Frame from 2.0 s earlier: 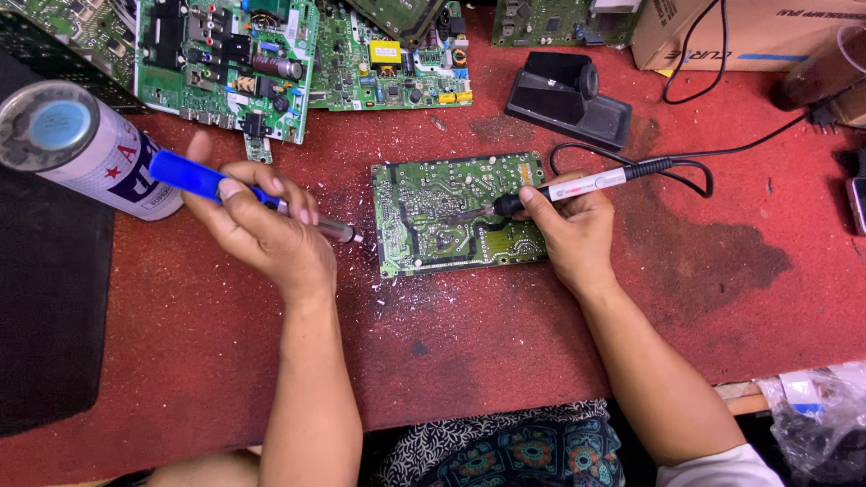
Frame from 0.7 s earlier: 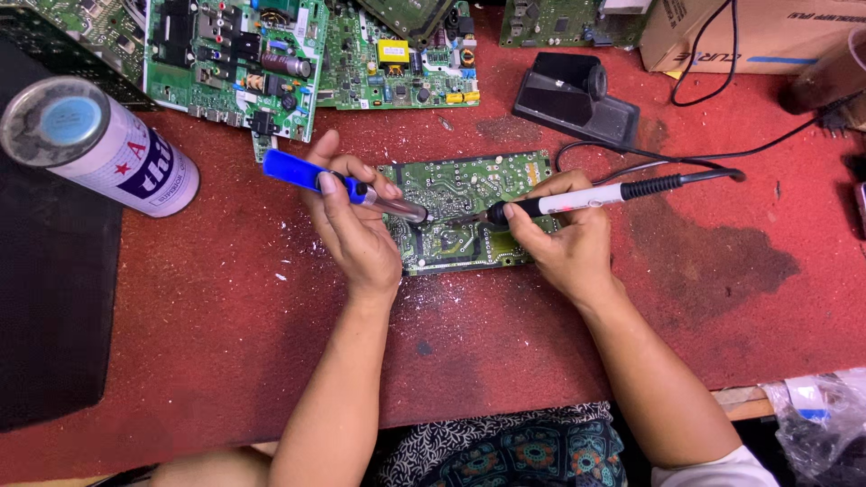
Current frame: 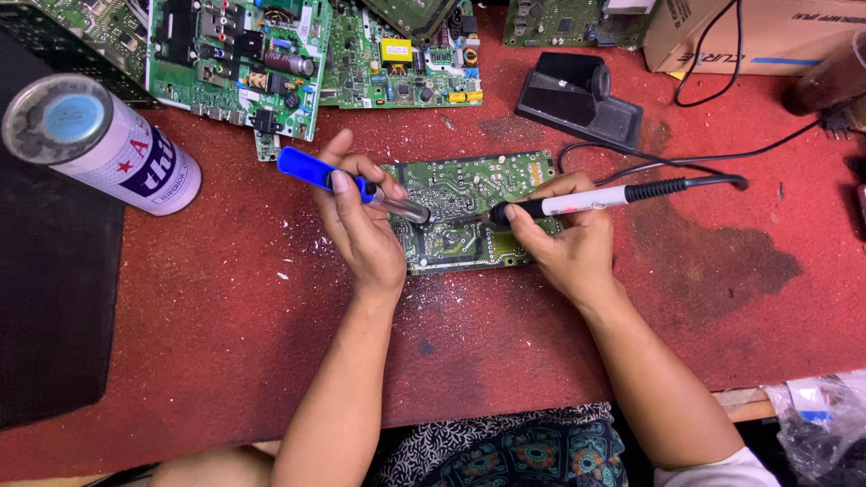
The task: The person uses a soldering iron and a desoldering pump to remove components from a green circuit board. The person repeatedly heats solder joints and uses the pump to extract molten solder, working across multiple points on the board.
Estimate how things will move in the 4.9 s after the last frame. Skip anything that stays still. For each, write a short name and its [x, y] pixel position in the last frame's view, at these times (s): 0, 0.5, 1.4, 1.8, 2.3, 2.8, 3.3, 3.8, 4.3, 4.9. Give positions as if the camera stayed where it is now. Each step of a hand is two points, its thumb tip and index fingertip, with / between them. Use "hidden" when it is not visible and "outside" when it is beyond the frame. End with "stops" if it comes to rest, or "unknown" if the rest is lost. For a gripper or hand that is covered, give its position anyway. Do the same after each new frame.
white and black soldering iron: [560, 204] [559, 207] [564, 206] [572, 194] [619, 184] [559, 214] [551, 216] [546, 218] [540, 216] [521, 183]
blue and silver desoldering pump: [357, 188] [359, 189] [362, 191] [365, 191] [478, 214] [281, 191] [298, 192] [328, 189] stops
left hand: [337, 179]/[343, 138] [342, 179]/[352, 138] [337, 181]/[350, 140] [341, 182]/[353, 143] [490, 212]/[476, 156] [264, 179]/[325, 169] [273, 176]/[261, 141] [307, 179]/[304, 139] stops
right hand: [514, 211]/[538, 203] [510, 213]/[538, 202] [518, 211]/[548, 205] [529, 200]/[551, 199] [577, 173]/[601, 181] [514, 213]/[537, 210] [507, 215]/[526, 214] [506, 217]/[528, 212] [499, 216]/[522, 211] [478, 199]/[504, 188]

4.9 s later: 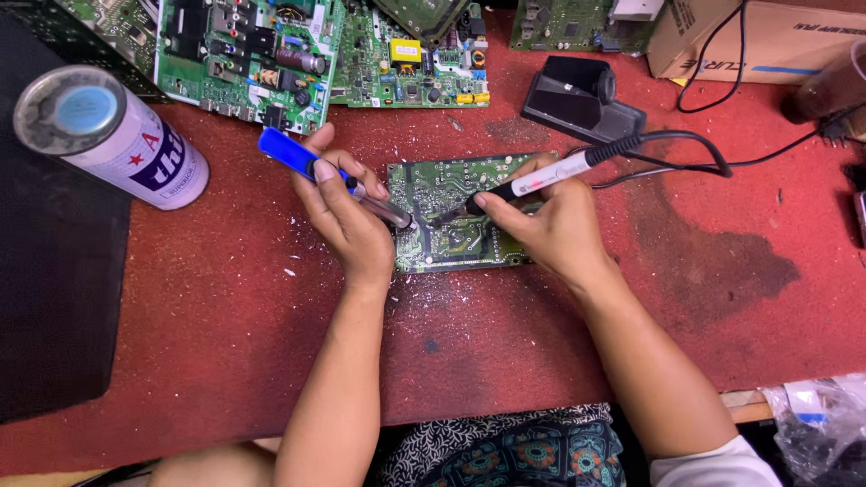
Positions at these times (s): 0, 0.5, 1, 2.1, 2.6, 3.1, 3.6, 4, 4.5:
right hand: [487, 198]/[512, 187] [480, 199]/[508, 193] [475, 202]/[500, 191] [480, 202]/[501, 190] [480, 204]/[503, 191] [481, 211]/[501, 195] stops

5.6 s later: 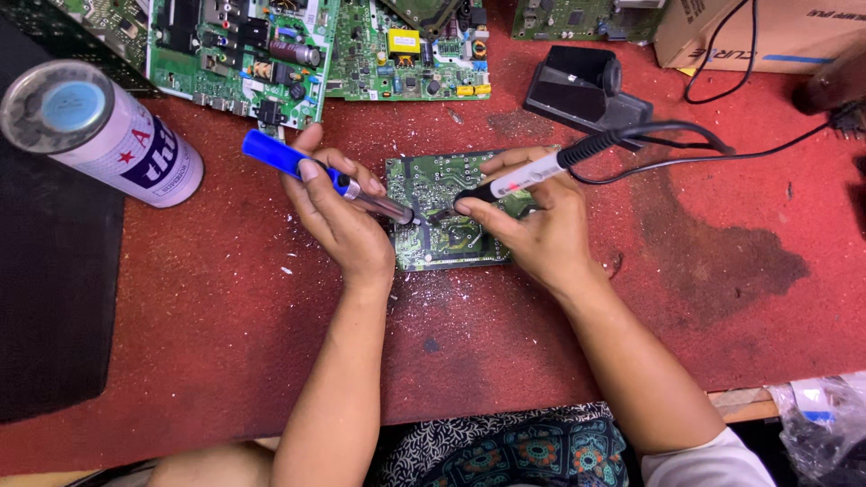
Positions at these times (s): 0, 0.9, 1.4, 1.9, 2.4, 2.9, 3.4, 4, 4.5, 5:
white and black soldering iron: [511, 181] [494, 186] [494, 175] [501, 184] [539, 161] [605, 146] [549, 170] [529, 181] [522, 185] [512, 202]
blue and silver desoldering pump: [332, 179] [328, 179] [326, 178] [327, 178] [337, 179] [406, 174] [288, 187] [290, 186] [316, 179] [317, 177]
left hand: [307, 167]/[314, 133] [301, 166]/[311, 132] [300, 166]/[307, 132] [302, 167]/[309, 133] [311, 169]/[320, 135] [434, 179]/[408, 133] [277, 181]/[340, 195] [260, 170]/[234, 135] [293, 162]/[284, 124] [295, 159]/[293, 124]
right hand: [462, 202]/[484, 190] [446, 207]/[469, 194] [452, 198]/[472, 183] [455, 207]/[478, 191] [487, 184]/[505, 165] [548, 148]/[560, 142] [497, 179]/[516, 169] [480, 191]/[496, 184] [473, 194]/[493, 190] [463, 210]/[482, 204]

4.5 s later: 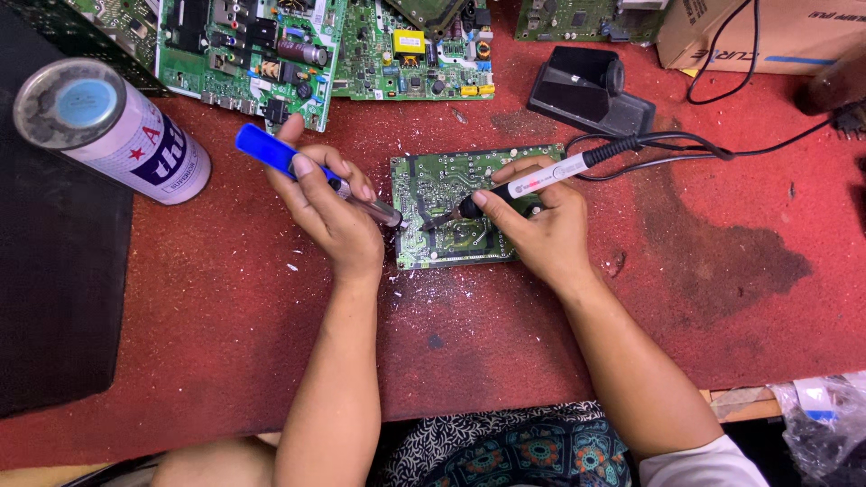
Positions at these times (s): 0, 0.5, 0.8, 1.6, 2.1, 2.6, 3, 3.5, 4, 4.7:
white and black soldering iron: [525, 184] [515, 201] [513, 205] [518, 200] [521, 191] [619, 147] [581, 160] [569, 163] [548, 168] [546, 170]
blue and silver desoldering pump: [322, 177] [323, 175] [320, 175] [322, 176] [329, 177] [449, 177] [348, 182] [270, 189] [336, 172] [335, 172]
left hand: [300, 160]/[291, 122] [302, 157]/[299, 123] [301, 156]/[301, 123] [301, 157]/[304, 125] [303, 159]/[313, 127] [463, 184]/[441, 132] [360, 187]/[370, 153] [239, 166]/[211, 133] [310, 163]/[298, 124] [311, 165]/[295, 125]
right hand: [476, 192]/[496, 189] [466, 208]/[486, 202] [460, 215]/[481, 205] [466, 211]/[480, 199] [476, 210]/[481, 193] [566, 149]/[568, 145] [530, 169]/[536, 161] [518, 174]/[526, 165] [502, 176]/[508, 169] [498, 179]/[506, 174]

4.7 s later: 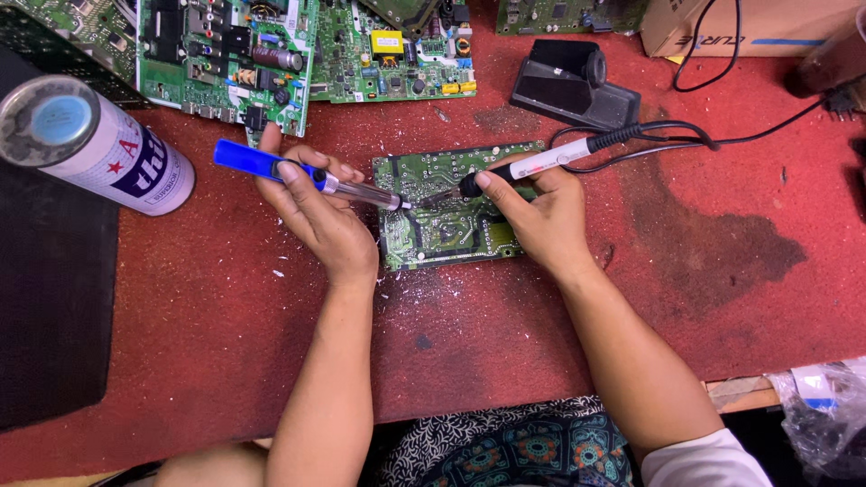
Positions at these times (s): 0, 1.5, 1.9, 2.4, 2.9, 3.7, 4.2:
white and black soldering iron: [526, 166] [493, 136] [493, 139] [497, 143] [501, 145] [582, 129] [540, 152]
blue and silver desoldering pump: [311, 177] [302, 176] [304, 177] [307, 176] [311, 177] [414, 158] [258, 194]
left hand: [286, 171]/[269, 132] [278, 171]/[262, 132] [281, 170]/[265, 132] [286, 170]/[270, 132] [290, 171]/[273, 133] [427, 163]/[392, 114] [207, 204]/[292, 179]
right hand: [479, 177]/[487, 172] [451, 162]/[476, 161] [451, 166]/[470, 162] [459, 166]/[481, 167] [462, 167]/[481, 169] [528, 136]/[538, 143] [493, 168]/[507, 167]

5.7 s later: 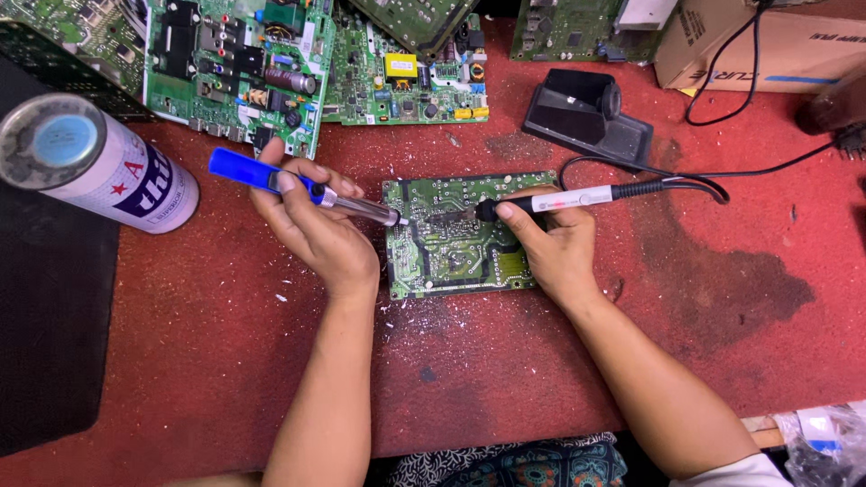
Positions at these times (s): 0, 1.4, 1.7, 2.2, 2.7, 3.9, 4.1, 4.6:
white and black soldering iron: [548, 202] [540, 217] [542, 219] [548, 215] [577, 206] [548, 215] stops
blue and silver desoldering pump: [307, 191] [303, 177] [319, 178] [324, 181] [381, 177] [255, 193] [287, 185] [315, 184]
left hand: [285, 179]/[276, 147] [299, 164]/[264, 131] [313, 167]/[282, 134] [315, 169]/[286, 133] [410, 179]/[372, 131] [216, 181]/[220, 144] [259, 173]/[266, 137] [296, 177]/[299, 140]
right hand: [501, 212]/[506, 204] [491, 216]/[501, 216] [495, 218]/[503, 218] [502, 215]/[508, 220] [535, 197]/[535, 202] [501, 219]/[508, 216] stops

